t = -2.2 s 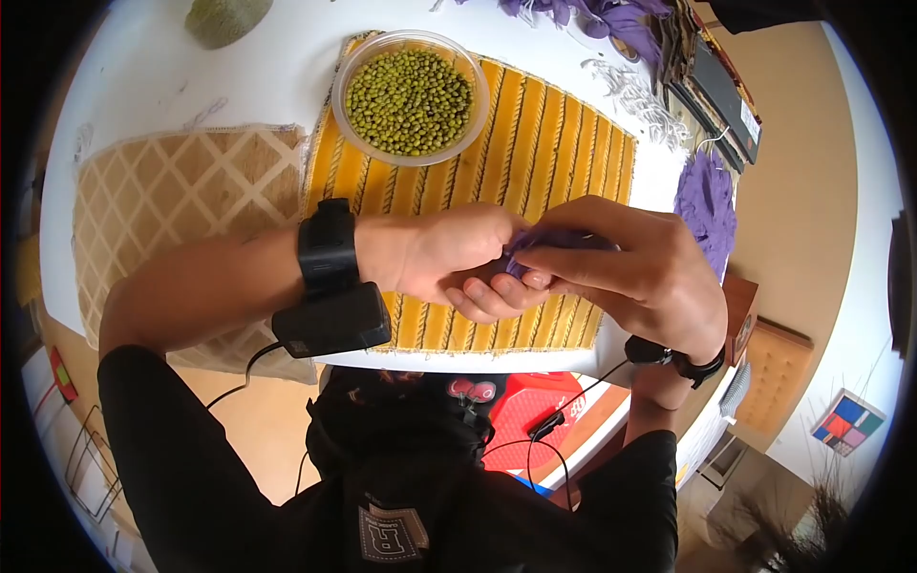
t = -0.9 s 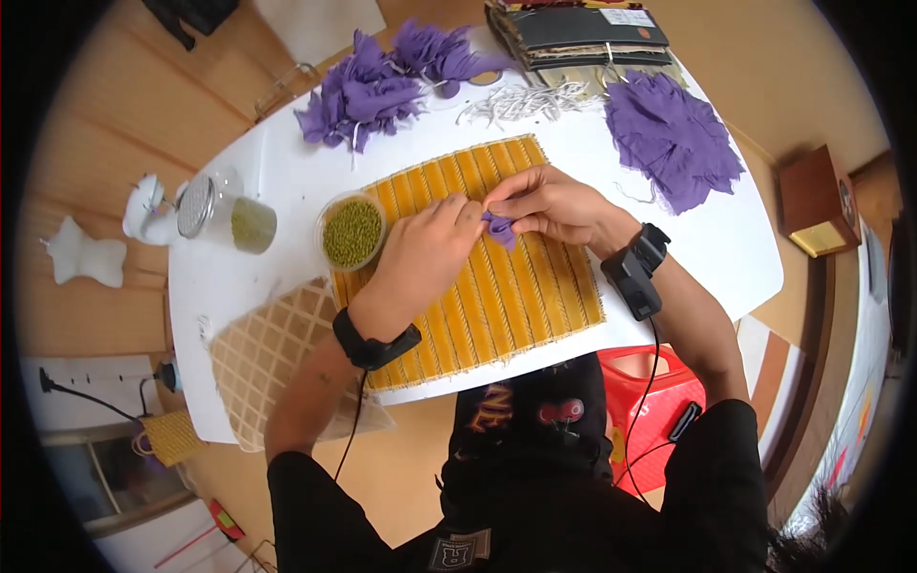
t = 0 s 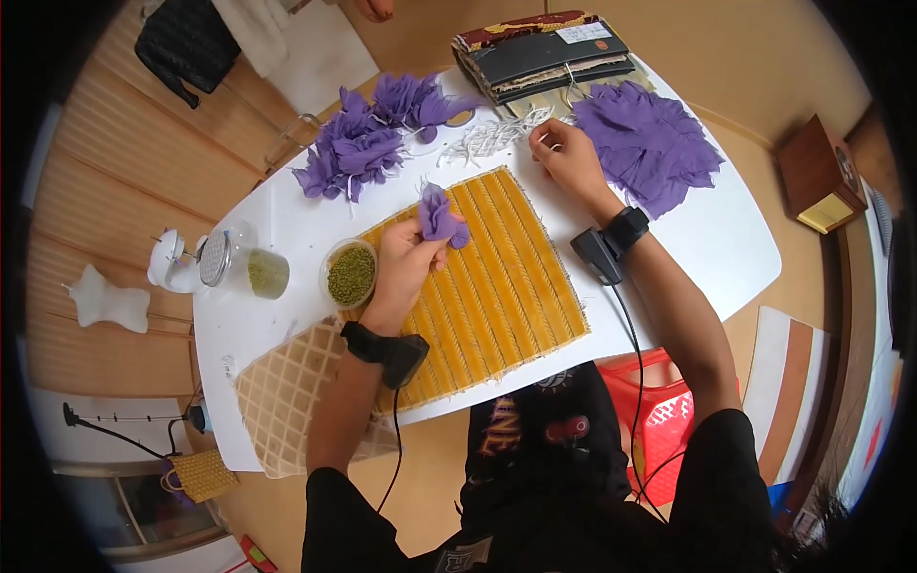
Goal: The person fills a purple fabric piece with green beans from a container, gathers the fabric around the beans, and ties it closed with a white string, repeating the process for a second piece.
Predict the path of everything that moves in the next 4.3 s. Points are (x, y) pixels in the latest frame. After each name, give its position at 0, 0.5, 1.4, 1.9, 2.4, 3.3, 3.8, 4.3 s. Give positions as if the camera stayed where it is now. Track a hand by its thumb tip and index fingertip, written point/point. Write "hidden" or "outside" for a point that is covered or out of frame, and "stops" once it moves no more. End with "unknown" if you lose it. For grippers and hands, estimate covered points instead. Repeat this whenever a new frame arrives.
purple fabric bean pouch: (441, 219) (444, 223) (443, 226) (435, 226) (440, 230) (445, 244) stops
white string: hidden (508, 127) (505, 69) (453, 182) (492, 230) (480, 277) (487, 289) (489, 289)
left hand: (449, 227)/(460, 221) (456, 233)/(453, 233) (455, 235)/(455, 225) (449, 235)/(446, 230) (453, 237)/(459, 232) (461, 252)/(462, 246) stops
right hand: (531, 147)/(531, 146) (522, 136)/(527, 133) (523, 39)/(519, 31) (480, 151)/(470, 143) (504, 202)/(490, 196) (472, 253)/(472, 249) (472, 260)/(465, 269) (466, 268)/(476, 275)

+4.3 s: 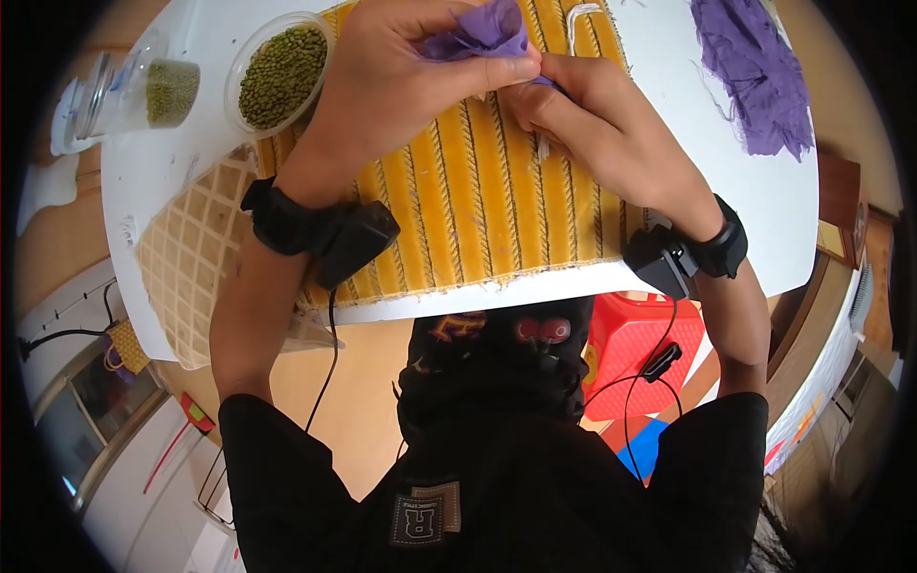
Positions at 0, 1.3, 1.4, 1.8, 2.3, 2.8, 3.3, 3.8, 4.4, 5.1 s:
purple fabric bean pouch: (493, 40) (600, 28) (597, 25) (594, 39) (595, 45) (592, 32) (602, 39) (607, 26) (585, 51) (553, 62)
white string: (542, 143) (535, 148) (536, 145) (550, 113) (555, 116) (561, 114) (564, 117) (579, 119) (591, 144) (570, 135)
left hand: (507, 72)/(511, 57) (538, 72)/(576, 65) (547, 73)/(573, 63) (524, 73)/(525, 31) (512, 73)/(508, 24) (513, 76)/(518, 26) (524, 29)/(533, 84) (496, 63)/(525, 7) (515, 41)/(525, 61) (518, 106)/(510, 79)
right hand: (518, 95)/(516, 110) (583, 42)/(529, 107) (579, 38)/(537, 114) (552, 18)/(497, 2) (543, 40)/(543, 26) (555, 40)/(541, 38) (556, 53)/(548, 42) (588, 21)/(560, 37) (558, 51)/(555, 75) (541, 70)/(546, 51)

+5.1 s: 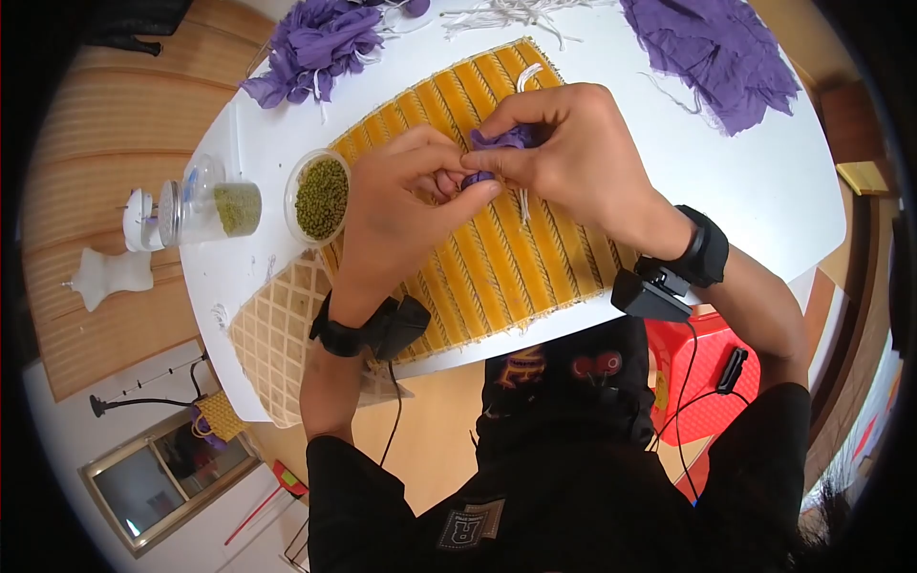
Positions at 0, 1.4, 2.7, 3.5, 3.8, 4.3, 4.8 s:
purple fabric bean pouch: (496, 146) (462, 151) (456, 157) (455, 158) (462, 148) (473, 151) (487, 178)
white string: (523, 201) (509, 158) (520, 138) (497, 156) (513, 132) (488, 195) (519, 197)
left hand: (485, 188)/(472, 170) (470, 172)/(478, 151) (469, 178)/(465, 180) (467, 176)/(468, 174) (474, 181)/(481, 160) (485, 179)/(485, 180) (494, 206)/(497, 195)
right hand: (482, 160)/(485, 140) (520, 150)/(514, 138) (559, 105)/(554, 101) (504, 162)/(494, 144) (525, 134)/(518, 141) (501, 196)/(516, 189) (505, 225)/(532, 212)

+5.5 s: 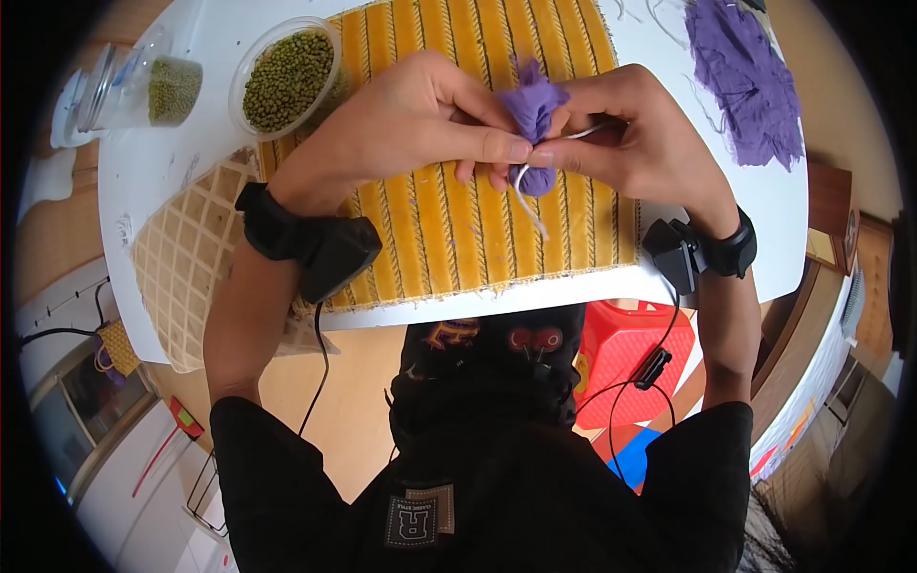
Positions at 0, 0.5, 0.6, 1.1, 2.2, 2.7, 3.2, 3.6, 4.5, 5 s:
purple fabric bean pouch: (533, 123) (536, 127) (537, 127) (517, 56) (533, 50) (523, 46) (519, 66) (498, 47) (492, 44) (513, 46)
white string: (533, 152) (524, 154) (525, 153) (523, 100) (532, 86) (530, 77) (543, 94) (524, 86) (512, 77) (504, 92)
left hand: (523, 157)/(520, 158) (511, 172)/(516, 160) (506, 173)/(516, 161) (510, 104)/(536, 104) (515, 89)/(520, 77) (521, 86)/(524, 75) (519, 108)/(524, 98) (505, 81)/(519, 72) (502, 77)/(507, 78) (512, 77)/(520, 51)
right hand: (539, 162)/(545, 146) (537, 161)/(533, 137) (537, 158)/(538, 141) (550, 89)/(531, 94) (567, 76)/(557, 64) (569, 57)/(560, 53) (576, 46)/(567, 45) (547, 93)/(530, 95) (570, 83)/(544, 42) (533, 95)/(530, 57)

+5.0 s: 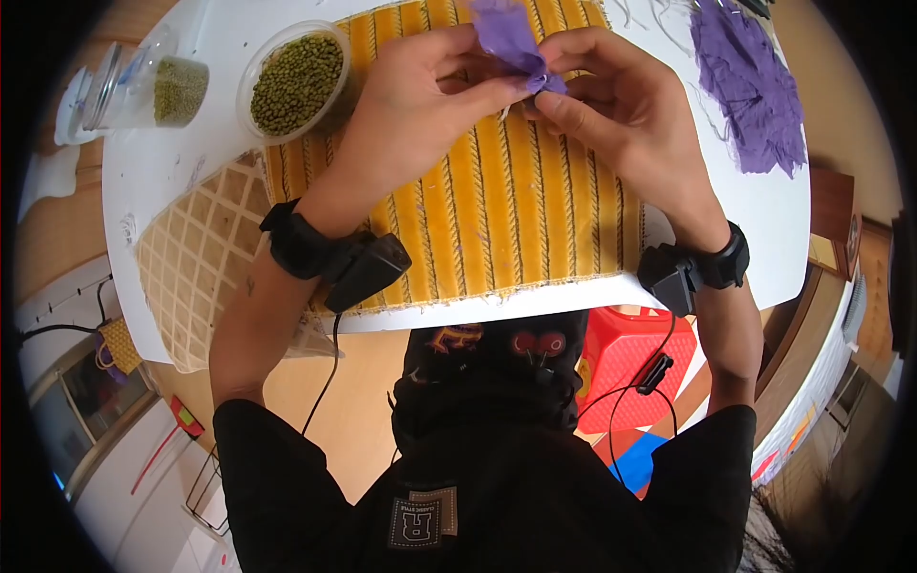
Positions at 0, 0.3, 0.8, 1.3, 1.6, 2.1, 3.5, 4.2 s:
purple fabric bean pouch: (521, 54) (528, 56) (556, 70) (576, 71) (574, 70) (578, 66) (522, 53) (526, 55)
white string: (513, 100) (509, 113) (514, 116) (533, 94) (540, 92) (542, 93) (522, 83) (523, 74)
left hand: (521, 85)/(529, 60) (529, 93)/(534, 64) (522, 96)/(522, 79) (524, 98)/(529, 94) (519, 105)/(519, 103) (523, 109)/(521, 113) (513, 84)/(518, 105) (507, 72)/(523, 85)
right hand: (542, 104)/(538, 65) (541, 102)/(533, 50) (539, 104)/(533, 72) (548, 86)/(536, 72) (556, 74)/(554, 68) (563, 72)/(558, 67) (546, 88)/(536, 85) (545, 87)/(531, 89)

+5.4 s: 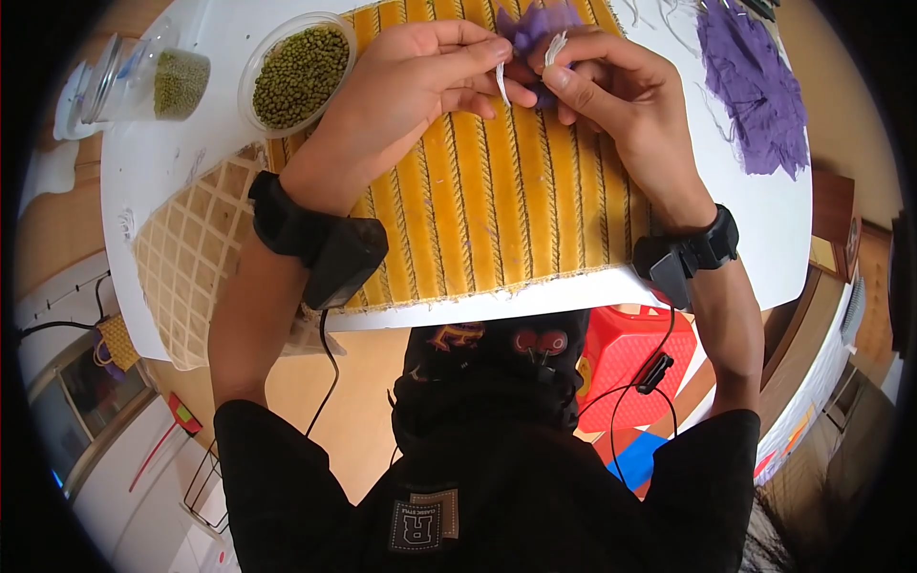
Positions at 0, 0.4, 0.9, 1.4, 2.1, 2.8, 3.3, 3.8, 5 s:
purple fabric bean pouch: (536, 46) (531, 58) (537, 65) (549, 56) (552, 95) stops
white string: (521, 66) (519, 65) (535, 78) (531, 85) (527, 53) (536, 69) (544, 74) (540, 64) (539, 77)
left hand: (502, 49)/(521, 55) (506, 52)/(529, 60) (519, 79)/(526, 85) (516, 78)/(516, 72) (496, 37)/(515, 42) (533, 91)/(524, 79) (544, 94)/(529, 81) (531, 80)/(518, 74) (527, 87)/(528, 69)
right hand: (549, 76)/(539, 64) (552, 73)/(548, 72) (566, 57)/(556, 56) (547, 84)/(541, 71) (551, 71)/(534, 73) (552, 69)/(537, 68) (555, 67)/(542, 67) (555, 87)/(544, 89) (548, 91)/(539, 77)

